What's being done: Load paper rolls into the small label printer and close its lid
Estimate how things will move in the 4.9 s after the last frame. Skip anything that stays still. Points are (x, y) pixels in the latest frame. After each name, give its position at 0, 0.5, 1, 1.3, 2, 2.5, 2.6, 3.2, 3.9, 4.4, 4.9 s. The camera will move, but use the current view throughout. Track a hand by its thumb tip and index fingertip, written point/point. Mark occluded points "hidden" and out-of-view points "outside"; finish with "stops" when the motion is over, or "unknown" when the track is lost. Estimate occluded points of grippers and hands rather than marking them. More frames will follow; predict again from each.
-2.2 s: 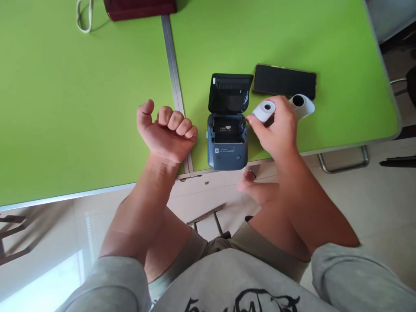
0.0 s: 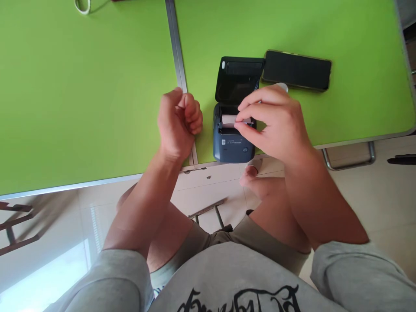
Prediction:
white paper roll with wide black core: (233, 120) (235, 128) (237, 140) (237, 140) (237, 140) (237, 140) (237, 140) (237, 140) (239, 123) (326, 94) (299, 92)
left hand: (170, 79)/(181, 113) (208, 67)/(221, 78) (244, 121)/(236, 103) (243, 122)/(234, 102) (237, 169)/(214, 117) (237, 167)/(217, 116) (237, 168)/(218, 117) (237, 163)/(216, 119) (237, 164)/(214, 121) (238, 165)/(215, 120) (237, 167)/(213, 119)
right hand: (236, 120)/(237, 130) (241, 137)/(237, 149) (254, 125)/(254, 139) (238, 121)/(266, 127) (256, 108)/(262, 131) (246, 118)/(259, 132) (243, 122)/(259, 133) (252, 98)/(271, 105) (238, 130)/(234, 108) (303, 90)/(310, 99) (289, 101)/(303, 76)

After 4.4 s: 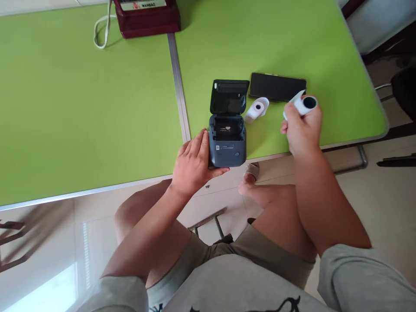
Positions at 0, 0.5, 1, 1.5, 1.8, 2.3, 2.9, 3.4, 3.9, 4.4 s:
white paper roll with narrow core: (256, 110) (256, 110) (256, 110) (256, 111) (259, 110) (266, 109) (230, 124) (228, 135) (229, 148) (229, 148)
white paper roll with wide black core: (302, 106) (281, 104) (290, 105) stops
left hand: (232, 170)/(210, 130) (231, 171)/(209, 129) (231, 169)/(208, 131) (232, 170)/(208, 131) (231, 170)/(209, 132) (231, 168)/(209, 132) (230, 170)/(209, 133) (227, 168)/(225, 144) (227, 168)/(223, 148) (231, 168)/(218, 133)
right hand: (283, 103)/(291, 111) (274, 112)/(283, 92) (246, 121)/(252, 90) (248, 119)/(253, 102) (250, 119)/(254, 104) (253, 120)/(266, 94) (231, 126)/(227, 127) (239, 135)/(235, 138) (249, 122)/(246, 108) (233, 131)/(226, 116)

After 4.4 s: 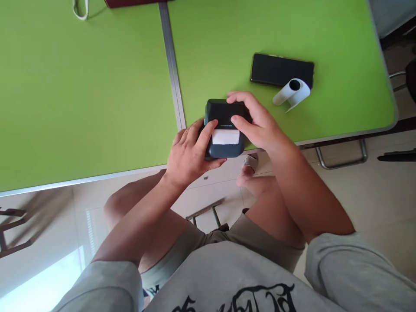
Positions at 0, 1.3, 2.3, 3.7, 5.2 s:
white paper roll with narrow core: (226, 137) (226, 137) (232, 114) (257, 92) (257, 92)
white paper roll with wide black core: (292, 91) (292, 91) hidden (292, 91) (228, 116)
left hand: (227, 159)/(214, 122) (230, 162)/(206, 118) stops
right hand: (230, 119)/(223, 103) (241, 96)/(244, 86) (237, 122)/(226, 103) (282, 97)/(301, 68) (229, 116)/(225, 120)

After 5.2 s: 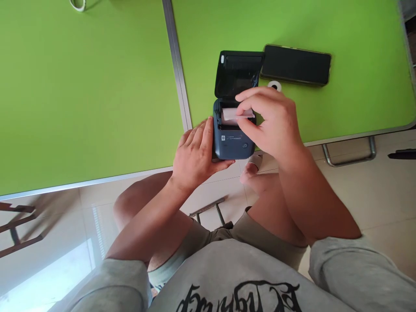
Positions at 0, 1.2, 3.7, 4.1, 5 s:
white paper roll with wide black core: (237, 114) (237, 137) stops
left hand: (236, 159)/(214, 117) (230, 158)/(226, 127) (233, 157)/(214, 118) (235, 158)/(215, 119) (236, 160)/(218, 119)
right hand: (239, 114)/(235, 118) (244, 109)/(261, 136) unknown

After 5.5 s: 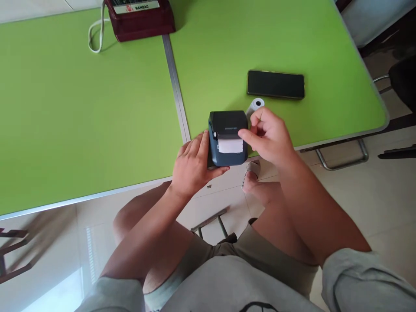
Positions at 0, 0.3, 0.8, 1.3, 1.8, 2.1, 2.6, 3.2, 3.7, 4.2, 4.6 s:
white paper roll with narrow core: (256, 107) (256, 107) (256, 107) (256, 107) (256, 107) (256, 107) (254, 123) (233, 121) (226, 131) (230, 146) (230, 146)
white paper roll with wide black core: (230, 145) (230, 145) (228, 135) (307, 99) (276, 100) (281, 101) stops
left hand: (231, 168)/(211, 132) (231, 167)/(212, 132) (231, 168)/(211, 132) (231, 167)/(211, 131) (231, 167)/(210, 130) (233, 171)/(209, 131) (233, 172)/(209, 131) (230, 166)/(209, 132) (230, 167)/(213, 131) (228, 169)/(226, 149) (227, 169)/(225, 149)
right hand: (236, 133)/(252, 130) (233, 117)/(242, 120) (230, 135)/(226, 127) (292, 99)/(302, 98) (266, 109)/(274, 90) (262, 115)/(267, 90) (248, 130)/(244, 111) (235, 129)/(233, 121) (230, 132)/(230, 139) (239, 115)/(244, 90) (238, 121)/(237, 110)

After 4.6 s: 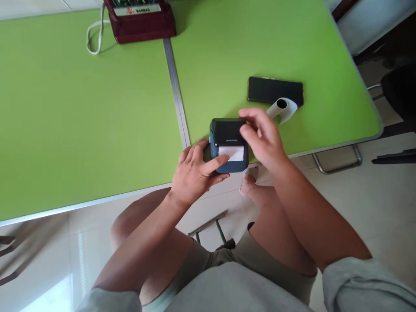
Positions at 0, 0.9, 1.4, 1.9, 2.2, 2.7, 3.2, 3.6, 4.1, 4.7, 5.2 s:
white paper roll with narrow core: (231, 153) (231, 153) (231, 153) (231, 153) (231, 153) (230, 142) (236, 137) (280, 123) (260, 126) (256, 124) (256, 124)
left hand: (228, 176)/(226, 156) (232, 177)/(209, 137) (230, 171)/(214, 138) (231, 173)/(209, 137) (230, 174)/(210, 137) (227, 175)/(211, 136) (230, 174)/(211, 136) (231, 173)/(211, 136) (231, 173)/(211, 136) (225, 174)/(223, 144) (227, 174)/(220, 145)
right hand: (240, 129)/(239, 118) (244, 125)/(241, 125) (238, 135)/(235, 115) (237, 140)/(238, 115) (236, 119)/(239, 117) (238, 140)/(227, 132) (238, 142)/(242, 123) (266, 128)/(270, 123) (249, 134)/(250, 118) (267, 116)/(281, 93) (267, 118)/(273, 100)

